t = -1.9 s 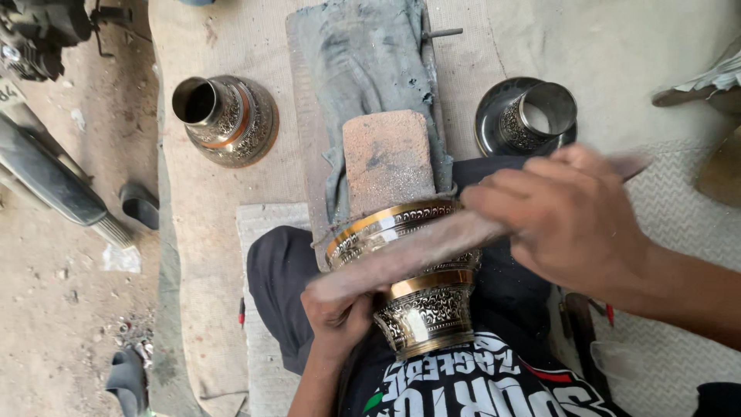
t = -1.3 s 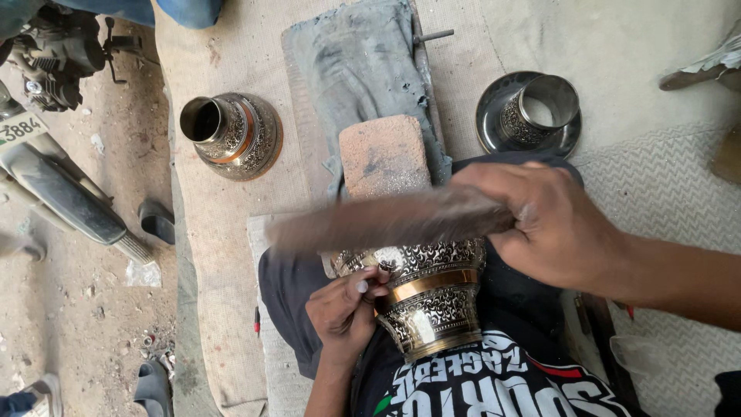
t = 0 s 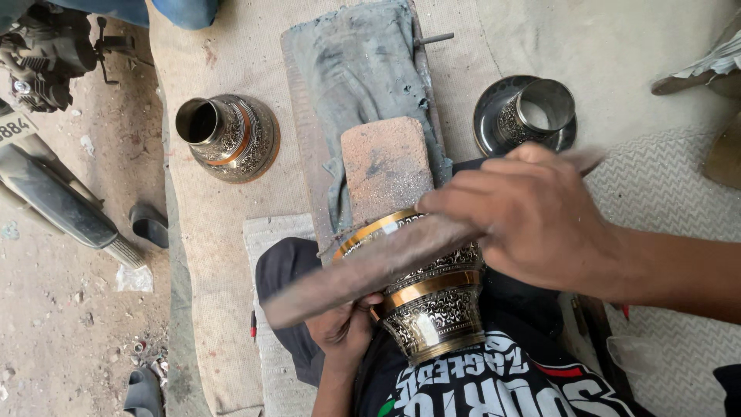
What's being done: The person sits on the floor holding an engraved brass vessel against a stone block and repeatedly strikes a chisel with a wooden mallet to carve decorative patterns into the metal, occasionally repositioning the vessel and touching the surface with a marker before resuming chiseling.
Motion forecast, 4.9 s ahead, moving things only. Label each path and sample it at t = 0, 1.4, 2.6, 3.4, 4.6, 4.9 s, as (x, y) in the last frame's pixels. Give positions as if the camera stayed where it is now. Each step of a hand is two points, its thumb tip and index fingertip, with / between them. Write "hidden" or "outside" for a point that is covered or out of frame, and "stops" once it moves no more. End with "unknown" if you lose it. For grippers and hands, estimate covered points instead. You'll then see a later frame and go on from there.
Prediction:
large engraved brass vessel with copper band: (417, 284) (417, 284) (417, 284) (417, 284) (412, 268) (417, 270)
long wooden mallet stick: (440, 234) (394, 250) (394, 258) (398, 243) (495, 220) (514, 202)
small metal chisel with red band: hidden (357, 312) (353, 319) hidden (284, 232) (295, 249)
left hand: (360, 295)/(368, 283) (371, 303)/(372, 299) (361, 309)/(359, 298) (358, 305)/(353, 294) (307, 225)/(273, 203) (308, 243)/(282, 226)
right hand: (466, 218)/(430, 205) (426, 228)/(402, 216) (428, 242)/(407, 230) (394, 237)/(367, 239) (460, 214)/(465, 221) (487, 190)/(482, 211)

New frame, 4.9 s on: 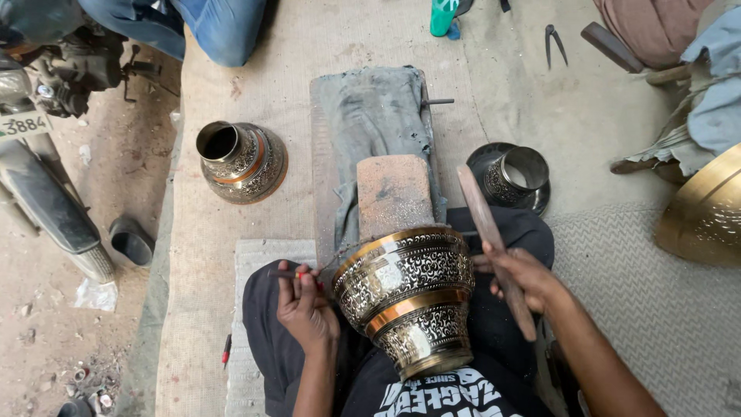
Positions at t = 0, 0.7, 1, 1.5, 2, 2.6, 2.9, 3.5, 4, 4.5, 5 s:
large engraved brass vessel with copper band: (409, 299) (405, 299) (394, 304) (396, 306) (391, 310) stops
long wooden mallet stick: (496, 251) (484, 262) (476, 277) (482, 279) (508, 281) (497, 317) (505, 328) (499, 344) (514, 330) (570, 306) (526, 325)
small metal chisel with red band: (292, 273) (304, 238) (309, 218) (295, 225) (413, 265) (451, 314) (444, 320) (430, 320) (445, 313) stops
left hand: (306, 268)/(282, 250) (323, 243)/(298, 220) (327, 226)/(305, 198) (312, 227)/(290, 202) (414, 288)/(420, 260) (408, 328)/(470, 299) (394, 337)/(452, 310) (399, 330)/(455, 301) (399, 337)/(452, 302) (401, 344)/(448, 309) (408, 336)/(461, 309)
right hand: (473, 237)/(467, 258) (459, 255)/(453, 259) (448, 278)/(440, 281) (457, 280)/(459, 280) (489, 299)/(486, 286) (500, 345)/(507, 316) (503, 343)/(513, 324) (509, 358)/(521, 332) (525, 360)/(527, 330) (523, 349)/(530, 322) (537, 338)/(541, 309)

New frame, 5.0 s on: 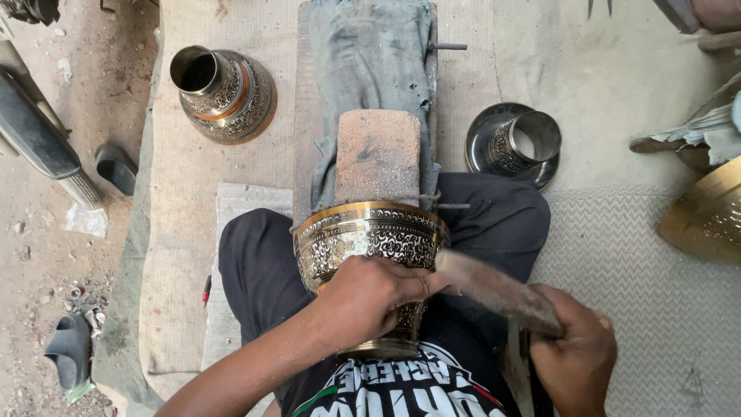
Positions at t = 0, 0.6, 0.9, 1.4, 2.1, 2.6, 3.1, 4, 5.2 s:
long wooden mallet stick: (515, 301) (521, 283) (521, 284) (586, 270) (521, 281) (513, 273) (572, 260) (562, 246) (476, 255)
small metal chisel with red band: (438, 286) (439, 284) (442, 286) (437, 282) (439, 283) (435, 283) (429, 282) (410, 279) (348, 296)
left hand: (391, 303)/(449, 283) (390, 292)/(439, 275) (389, 296)/(429, 285) (388, 294)/(430, 278) (385, 295)/(415, 288) (384, 296)/(417, 286) (380, 295)/(411, 286) (373, 290)/(405, 271) (347, 290)/(369, 286)
right hand: (524, 315)/(534, 287) (520, 310)/(535, 272) (525, 307)/(531, 276) (525, 304)/(535, 273) (530, 286)/(535, 272) (529, 289)/(527, 268) (531, 284)/(541, 252) (523, 271)/(521, 238) (507, 253)/(473, 225)

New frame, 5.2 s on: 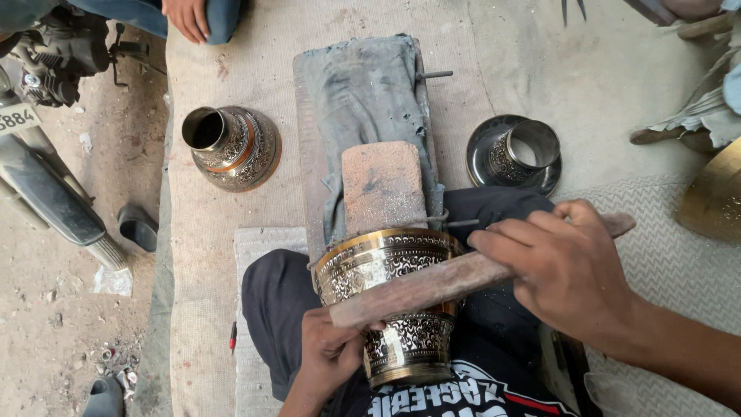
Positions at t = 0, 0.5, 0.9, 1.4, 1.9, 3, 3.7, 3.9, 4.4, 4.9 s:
long wooden mallet stick: (484, 269) (466, 263) (472, 262) (458, 262) (420, 254) (418, 261) (398, 266) (407, 277) (462, 246) (540, 278)
small metal chisel with red band: (365, 326) (360, 323) (360, 324) (360, 325) (362, 325) (364, 323) (367, 332) (357, 326) (330, 310) (433, 266)
left hand: (363, 319)/(383, 313) (358, 323)/(376, 311) (360, 318)/(375, 312) (356, 322)/(372, 310) (361, 324)/(373, 312) (363, 325)/(370, 313) (367, 334)/(377, 329) (370, 330)/(369, 321) (342, 314)/(337, 307) (426, 290)/(438, 254)
right hand: (515, 263)/(475, 239) (495, 258)/(465, 231) (491, 257)/(456, 232) (481, 255)/(450, 236) (483, 254)/(440, 233) (470, 240)/(430, 226) (465, 247)/(423, 235) (444, 249)/(417, 240) (498, 248)/(468, 223) (505, 320)/(525, 302)

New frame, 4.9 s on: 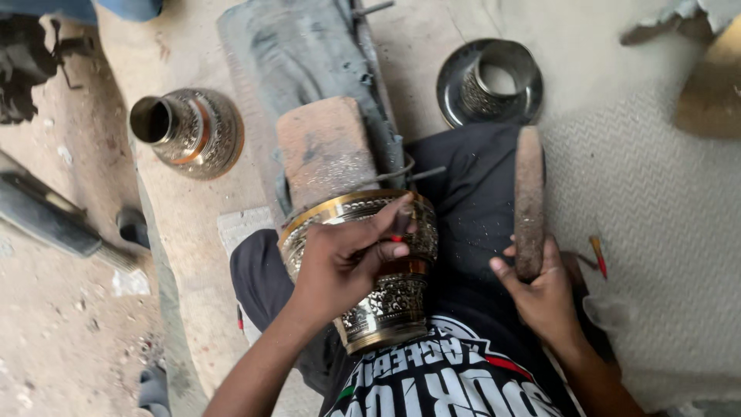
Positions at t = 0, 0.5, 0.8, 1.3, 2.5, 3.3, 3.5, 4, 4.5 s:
long wooden mallet stick: (529, 214) (484, 243) (558, 226) (490, 256) (515, 223) (503, 227) (508, 212) (553, 172) (543, 165)
small metal chisel with red band: (401, 225) (428, 236) (426, 244) (399, 246) (416, 243) (417, 240) (414, 225) (419, 218) (417, 224)
left hand: (397, 251)/(403, 212) (383, 265)/(439, 223) (387, 269)/(433, 233) (391, 263)/(430, 226) (377, 266)/(415, 234) (383, 260)/(409, 242) (377, 256)/(414, 215) (386, 248)/(418, 216) (380, 248)/(413, 220)
right hand: (497, 263)/(517, 241) (504, 277)/(506, 240) (521, 271)/(533, 241) (509, 269)/(525, 242) (504, 261)/(515, 231) (526, 250)/(525, 222) (529, 240)/(529, 215) (527, 219)/(532, 190) (511, 212)/(517, 181)

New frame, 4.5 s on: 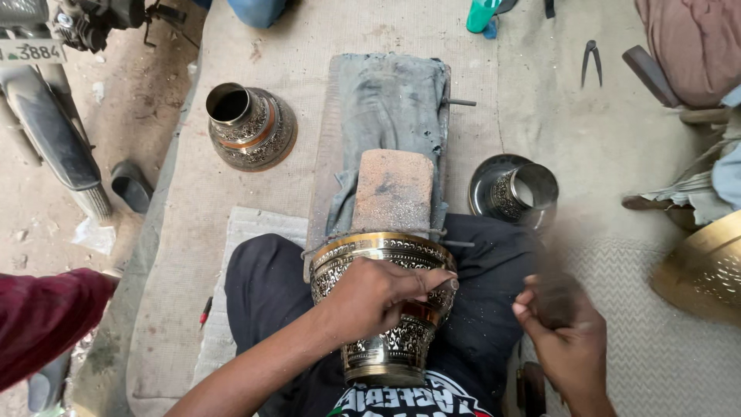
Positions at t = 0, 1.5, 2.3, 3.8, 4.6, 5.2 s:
long wooden mallet stick: (558, 278) (577, 261) (506, 274) (473, 271) (484, 239) (481, 231)
small metal chisel with red band: (442, 286) (435, 289) (424, 293) (354, 294) (390, 282) (399, 276)
left hand: (399, 295)/(441, 281) (401, 302)/(427, 291) (391, 302)/(418, 288) (366, 293)/(376, 273) (374, 295)/(391, 276) (377, 293)/(398, 267)
right hand: (518, 307)/(533, 283) (530, 300)/(528, 272) (527, 294)/(520, 271) (491, 279)/(471, 245) (505, 261)/(483, 223) (507, 247)/(484, 218)

